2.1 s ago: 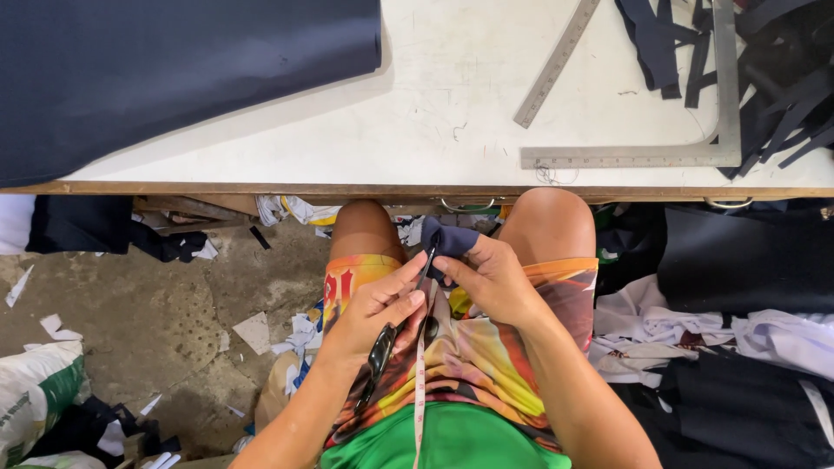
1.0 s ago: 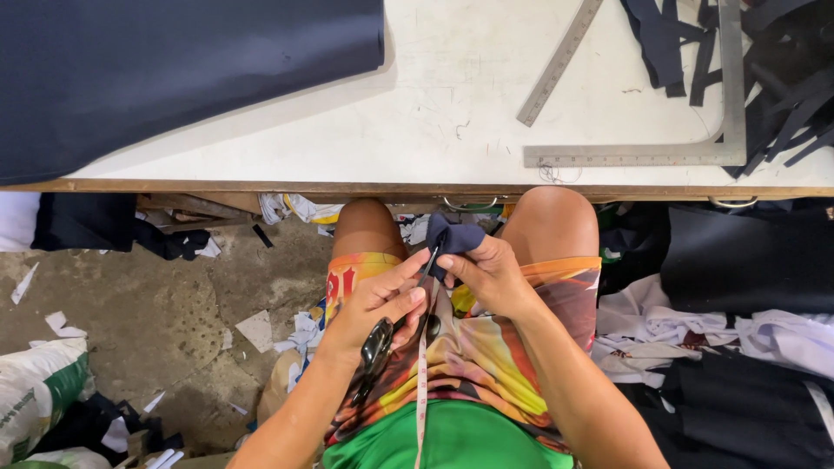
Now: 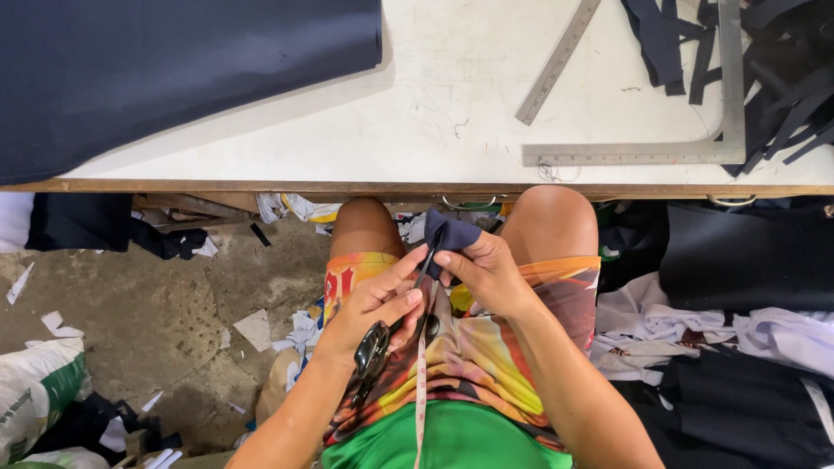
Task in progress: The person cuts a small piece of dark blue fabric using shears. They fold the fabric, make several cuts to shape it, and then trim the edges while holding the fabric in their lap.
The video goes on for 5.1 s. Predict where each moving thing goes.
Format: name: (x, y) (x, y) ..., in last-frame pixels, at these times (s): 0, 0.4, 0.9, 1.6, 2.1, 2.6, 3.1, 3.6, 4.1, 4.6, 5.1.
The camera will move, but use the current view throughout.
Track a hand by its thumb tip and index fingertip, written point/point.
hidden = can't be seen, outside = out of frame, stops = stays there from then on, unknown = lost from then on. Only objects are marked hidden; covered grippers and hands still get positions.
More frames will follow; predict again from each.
black-handled tailor's shears: (392, 315) (390, 313) (390, 310) (390, 307) (402, 318) (393, 313) (399, 314) (393, 314) (410, 316) (420, 324) (383, 323)
small dark blue fabric piece: (448, 236) (448, 238) (447, 239) (439, 236) (440, 236) (445, 241) (442, 233) (441, 235) (443, 236) (455, 237) (475, 211)
left hand: (414, 297)/(426, 251) (413, 297)/(425, 251) (412, 292)/(424, 249) (410, 288)/(421, 245) (420, 299)/(426, 243) (415, 293)/(425, 250) (417, 296)/(427, 252) (414, 294)/(424, 251) (427, 292)/(435, 246) (404, 340)/(421, 273) (400, 325)/(411, 275)
right hand: (441, 255)/(435, 257) (440, 256)/(431, 255) (439, 253)/(432, 254) (434, 258)/(426, 241) (443, 254)/(433, 245) (445, 259)/(435, 240) (443, 253)/(437, 234) (442, 256)/(432, 241) (444, 247)/(439, 233) (449, 239)/(451, 246) (489, 205)/(479, 204)

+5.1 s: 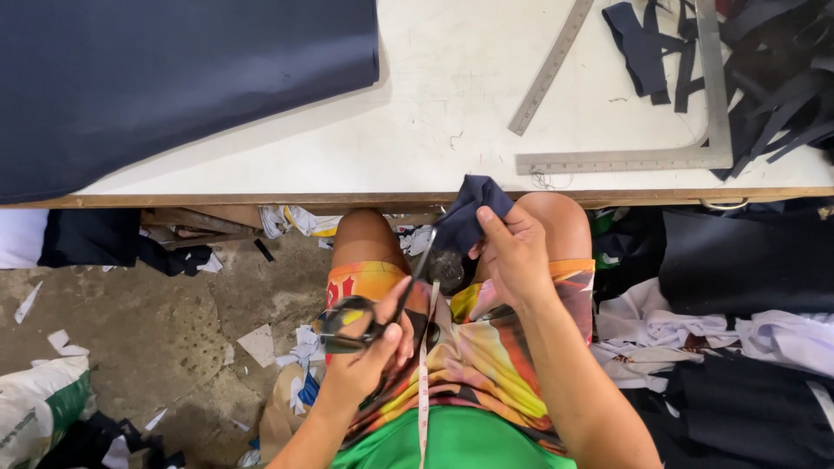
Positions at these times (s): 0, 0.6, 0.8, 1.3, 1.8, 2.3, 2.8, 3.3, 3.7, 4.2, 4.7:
black-handled tailor's shears: (380, 326) (424, 313) (423, 308) (405, 296) (404, 299) (401, 290) (398, 287) (393, 287) stops
small dark blue fabric piece: (468, 218) (473, 248) (472, 249) (458, 249) (460, 250) (451, 239) (452, 241) (447, 240) (447, 240) (434, 244) (446, 244)
left hand: (396, 328)/(407, 279) (442, 312)/(444, 260) (443, 303)/(450, 261) (429, 286)/(443, 252) (426, 284)/(439, 251) (421, 280)/(435, 244) (419, 272)/(432, 242) (418, 275)/(431, 240) (416, 272)/(430, 241) (416, 275)/(432, 244) (412, 270)/(423, 235)
right hand: (481, 211)/(472, 211) (467, 275)/(463, 280) (468, 279)/(460, 279) (452, 267)/(445, 257) (449, 266)/(442, 261) (443, 259)/(436, 258) (441, 261)/(435, 256) (442, 255)/(432, 248) (440, 259)/(434, 251) (452, 248)/(439, 246) (445, 253)/(442, 255)

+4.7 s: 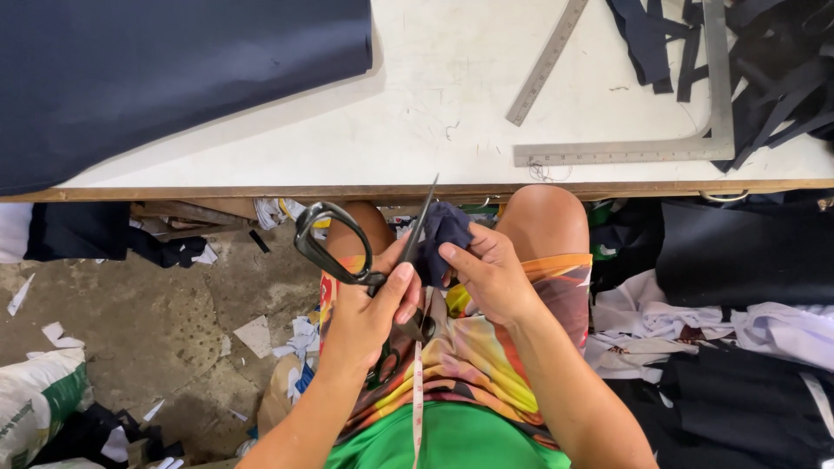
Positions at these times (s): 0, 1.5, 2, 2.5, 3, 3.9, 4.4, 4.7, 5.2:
black-handled tailor's shears: (384, 281) (394, 289) (395, 295) (396, 289) (391, 285) (380, 287) (374, 295) (384, 311) (371, 348)
small dark blue fabric piece: (443, 238) (443, 239) (451, 237) (450, 237) (448, 239) (438, 256) (452, 260) (454, 276) (453, 307)
left hand: (408, 266)/(418, 229) (415, 273)/(425, 240) (416, 281)/(423, 240) (416, 276)/(428, 242) (412, 272)/(423, 242) (403, 269)/(413, 237) (410, 279)/(401, 245) (418, 296)/(416, 258) (404, 331)/(405, 295)
right hand: (442, 247)/(439, 249) (434, 261)/(429, 242) (439, 253)/(437, 254) (442, 259)/(436, 249) (442, 268)/(436, 253) (430, 274)/(423, 265) (436, 265)/(440, 291) (438, 281)/(432, 297) (450, 307)/(449, 294)

